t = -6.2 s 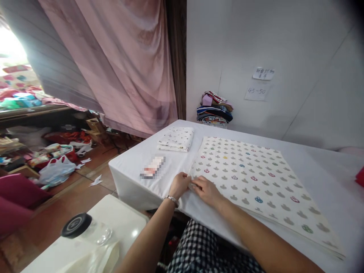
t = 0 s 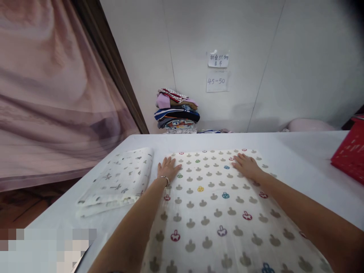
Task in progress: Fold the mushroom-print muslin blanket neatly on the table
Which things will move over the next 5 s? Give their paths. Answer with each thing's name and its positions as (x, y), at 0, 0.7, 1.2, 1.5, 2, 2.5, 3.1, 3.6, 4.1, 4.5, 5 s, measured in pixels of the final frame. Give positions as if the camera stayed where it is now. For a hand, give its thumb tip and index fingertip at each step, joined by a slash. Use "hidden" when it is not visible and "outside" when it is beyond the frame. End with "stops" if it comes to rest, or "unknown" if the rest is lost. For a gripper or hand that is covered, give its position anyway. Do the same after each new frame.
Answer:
mushroom-print muslin blanket: (225, 210) (232, 212) (232, 212) (232, 212) (236, 228) (245, 229) (245, 224) (245, 228) stops
left hand: (181, 166)/(176, 159) (178, 228)/(174, 205) (159, 268)/(160, 238) outside outside outside outside outside outside outside/(146, 272) outside
right hand: (234, 164)/(233, 158) (274, 215)/(267, 197) (298, 245)/(285, 223) outside/(286, 254) outside outside outside outside outside outside outside

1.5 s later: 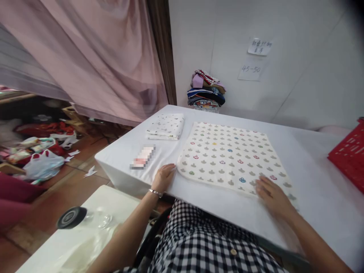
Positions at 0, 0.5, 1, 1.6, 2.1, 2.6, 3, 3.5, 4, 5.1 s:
left hand: (174, 170)/(176, 166) (178, 172)/(178, 167) (177, 172)/(176, 166) (181, 168)/(180, 168) (181, 166)/(180, 168) (181, 163)/(180, 164) (182, 164)/(180, 162) (179, 164)/(178, 162) (178, 167)/(178, 161) (193, 169)/(191, 159)
right hand: (257, 188)/(254, 182) (203, 184)/(199, 182) (185, 172)/(183, 173) (187, 170)/(186, 173) (186, 169)/(186, 172) (186, 169)/(185, 171) (187, 169)/(185, 170) (184, 172)/(183, 175) (198, 180)/(197, 182) (269, 193)/(264, 188)

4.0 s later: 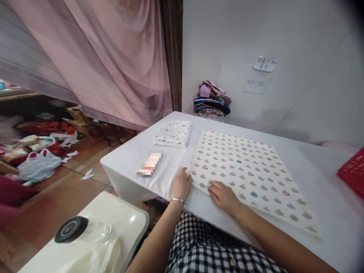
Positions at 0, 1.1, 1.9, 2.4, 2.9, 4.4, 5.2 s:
mushroom-print muslin blanket: (246, 168) (235, 164) (235, 165) (235, 165) (235, 165) (231, 168) (231, 169)
left hand: (188, 176)/(187, 170) (203, 179)/(200, 168) (210, 169)/(203, 158) (208, 163)/(203, 155) (209, 154)/(204, 147) (203, 128)/(198, 126) (204, 128)/(200, 127)
right hand: (210, 191)/(208, 194) (286, 210)/(278, 203) (270, 183)/(267, 174) (268, 179)/(268, 172) (268, 166)/(270, 162) (266, 141)/(269, 143) (269, 143)/(269, 143)

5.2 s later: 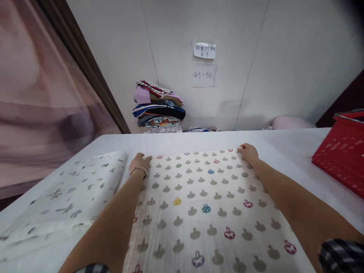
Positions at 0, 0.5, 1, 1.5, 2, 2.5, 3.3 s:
mushroom-print muslin blanket: (204, 226) (205, 225) (209, 231) (209, 231) (214, 256) (212, 247) (212, 249)
left hand: (150, 156)/(144, 156) (162, 168)/(157, 160) (151, 234)/(150, 208) outside outside outside outside
right hand: (239, 149)/(240, 148) (216, 160)/(216, 153) (264, 210)/(256, 193) outside/(315, 257) outside outside outside

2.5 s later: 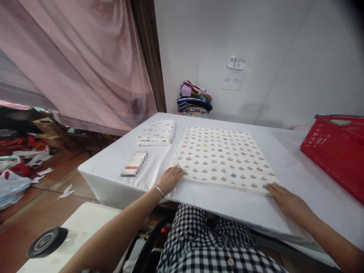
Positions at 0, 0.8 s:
left hand: (179, 177)/(186, 175) (197, 176)/(201, 174)
right hand: (279, 197)/(266, 188) (266, 188)/(257, 183)

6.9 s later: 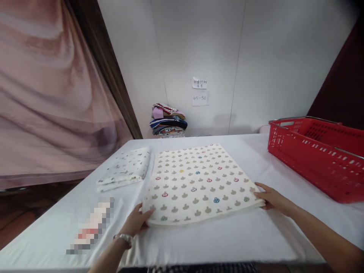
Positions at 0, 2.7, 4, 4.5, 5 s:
right hand: (252, 192)/(253, 184) (236, 220)/(229, 213) (257, 198)/(262, 201) (261, 199)/(257, 195) (265, 207)/(259, 196)

